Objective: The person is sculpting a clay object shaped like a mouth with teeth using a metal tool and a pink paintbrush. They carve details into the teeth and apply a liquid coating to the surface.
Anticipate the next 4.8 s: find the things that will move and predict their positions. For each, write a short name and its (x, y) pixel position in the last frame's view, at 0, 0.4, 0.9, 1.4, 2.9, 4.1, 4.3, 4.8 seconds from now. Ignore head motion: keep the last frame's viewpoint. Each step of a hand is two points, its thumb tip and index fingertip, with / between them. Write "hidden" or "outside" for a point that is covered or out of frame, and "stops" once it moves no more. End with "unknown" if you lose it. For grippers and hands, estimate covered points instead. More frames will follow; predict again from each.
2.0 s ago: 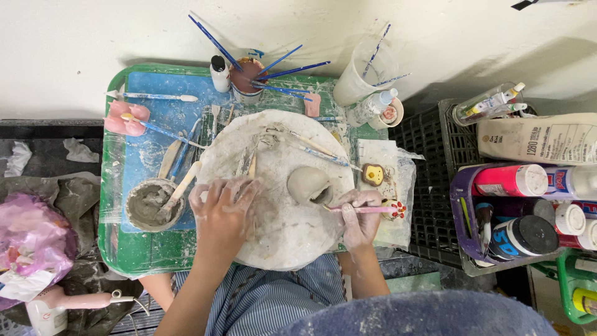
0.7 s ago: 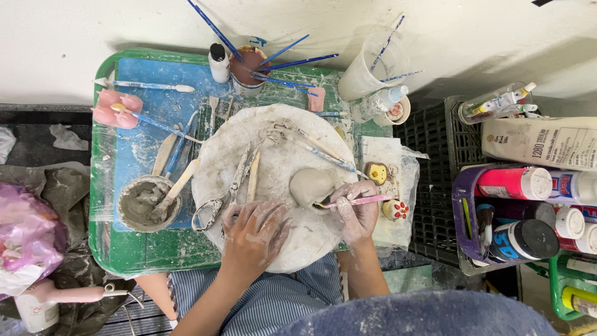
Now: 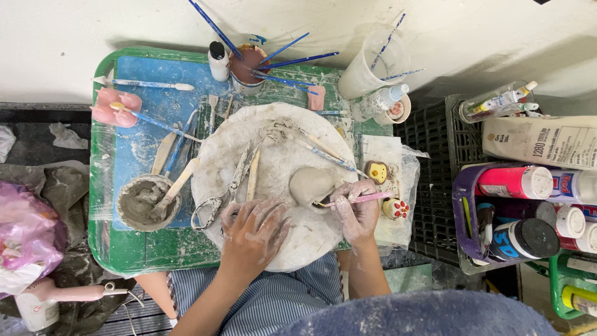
pink-handled sculpting tool: (362, 199) (362, 200) (353, 229) (369, 210) (363, 210) (362, 208) (362, 211) (362, 214)
left hand: (285, 227)/(282, 208) (285, 228)/(282, 207) (296, 253)/(303, 240) (257, 201)/(255, 172) (293, 229)/(287, 207) stops
right hand: (341, 198)/(352, 197) (344, 201)/(355, 198) (331, 231)/(343, 228) (351, 205)/(360, 204) (345, 205)/(355, 203) (344, 202)/(353, 200) (343, 205)/(353, 203) (341, 207)/(353, 205)

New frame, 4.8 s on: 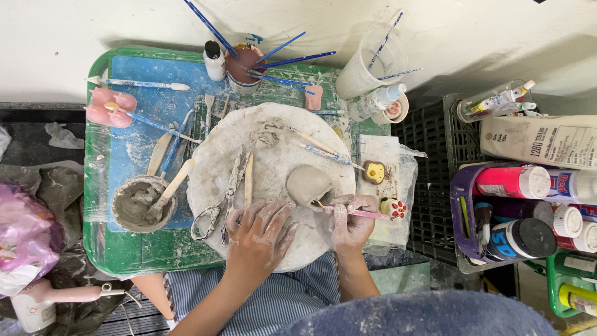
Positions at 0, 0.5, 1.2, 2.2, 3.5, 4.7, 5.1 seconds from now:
pink-handled sculpting tool: (360, 213) (360, 212) (361, 214) (361, 212) (363, 212) (358, 190) (358, 189)
right hand: (339, 206)/(351, 205) (338, 205)/(351, 205) (341, 206)/(351, 206) (340, 205)/(351, 204) (345, 206)/(355, 206) (340, 191)/(350, 187) (340, 191)/(350, 187)

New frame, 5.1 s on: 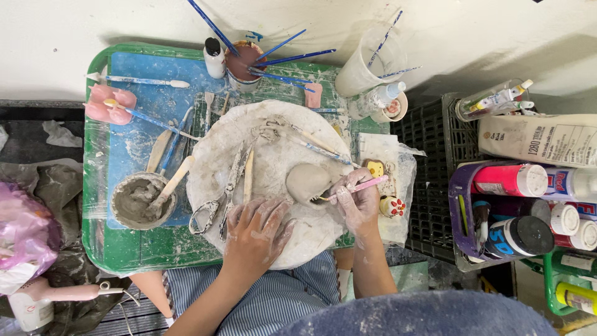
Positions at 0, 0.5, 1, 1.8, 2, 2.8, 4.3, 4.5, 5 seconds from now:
pink-handled sculpting tool: (358, 188) (358, 187) (360, 207) (359, 196) (357, 193) (358, 193) (324, 201) stops
left hand: (289, 226)/(285, 205) (290, 226)/(284, 204) (295, 236)/(287, 213) (262, 184)/(265, 156) (289, 212)/(287, 184) (299, 224)/(293, 196) (295, 223)/(290, 191) (294, 226)/(293, 193) (298, 228)/(295, 196)
right hand: (341, 189)/(351, 186) (337, 190)/(350, 187) (338, 207)/(349, 209) (344, 192)/(350, 190) (340, 189)/(347, 187) (343, 191)/(349, 188) (314, 195)/(325, 182) (315, 199)/(321, 183) (322, 201)/(328, 186)

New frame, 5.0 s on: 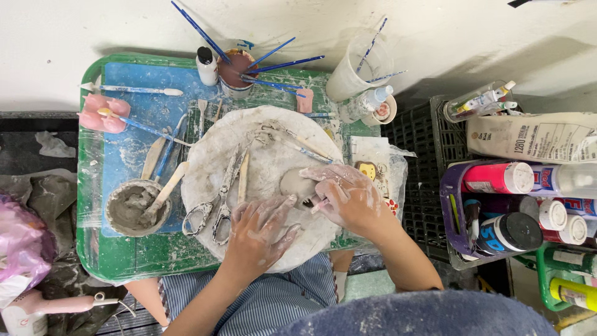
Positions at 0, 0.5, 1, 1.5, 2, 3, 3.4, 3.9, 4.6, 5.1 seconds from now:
pink-handled sculpting tool: (320, 205) (417, 222) (362, 200) (356, 208) (353, 215) (349, 216) (348, 215) (354, 209) (350, 190) (351, 188)
right hand: (316, 205)/(321, 190) (457, 223)/(418, 211) (348, 198)/(351, 189) (340, 202)/(346, 202) (335, 207)/(344, 206) (331, 207)/(340, 208) (331, 207)/(340, 209) (338, 200)/(342, 201) (333, 192)/(341, 191) (330, 191)/(340, 191)

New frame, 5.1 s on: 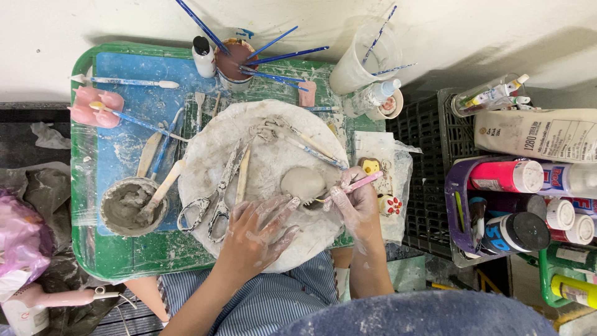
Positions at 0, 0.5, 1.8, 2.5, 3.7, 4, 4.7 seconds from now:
left hand: (291, 235)/(291, 206) (291, 235)/(291, 205) (302, 220)/(288, 179) (307, 228)/(295, 190) (305, 228)/(296, 189) (304, 226)/(296, 188) (294, 228)/(291, 194)
right hand: (333, 188)/(344, 188) (333, 192)/(343, 190) (347, 185)/(353, 184) (339, 177)/(347, 176) (335, 182)/(346, 180) (337, 183)/(348, 183) (340, 185)/(348, 185)

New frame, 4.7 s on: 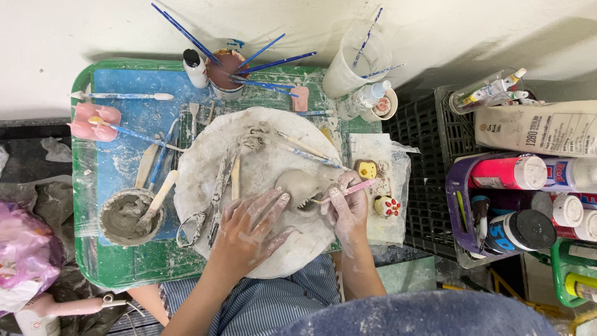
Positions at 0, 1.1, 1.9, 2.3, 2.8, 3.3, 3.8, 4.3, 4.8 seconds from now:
pink-handled sculpting tool: (349, 190) (345, 186) (348, 217) (357, 199) (350, 177) (351, 200) (349, 200) (349, 202) (347, 208)
left hand: (288, 233)/(283, 200) (286, 231)/(283, 200) (272, 233)/(271, 222) (253, 175)/(249, 155) (296, 234)/(278, 196) (292, 237)/(283, 200) stops
right hand: (333, 188)/(341, 188) (327, 188)/(335, 187) (330, 216)/(336, 215) (345, 194)/(349, 191) (335, 177)/(340, 177) (333, 195)/(339, 195) (333, 194)/(339, 194) (332, 195)/(338, 194) (328, 199)/(338, 200)

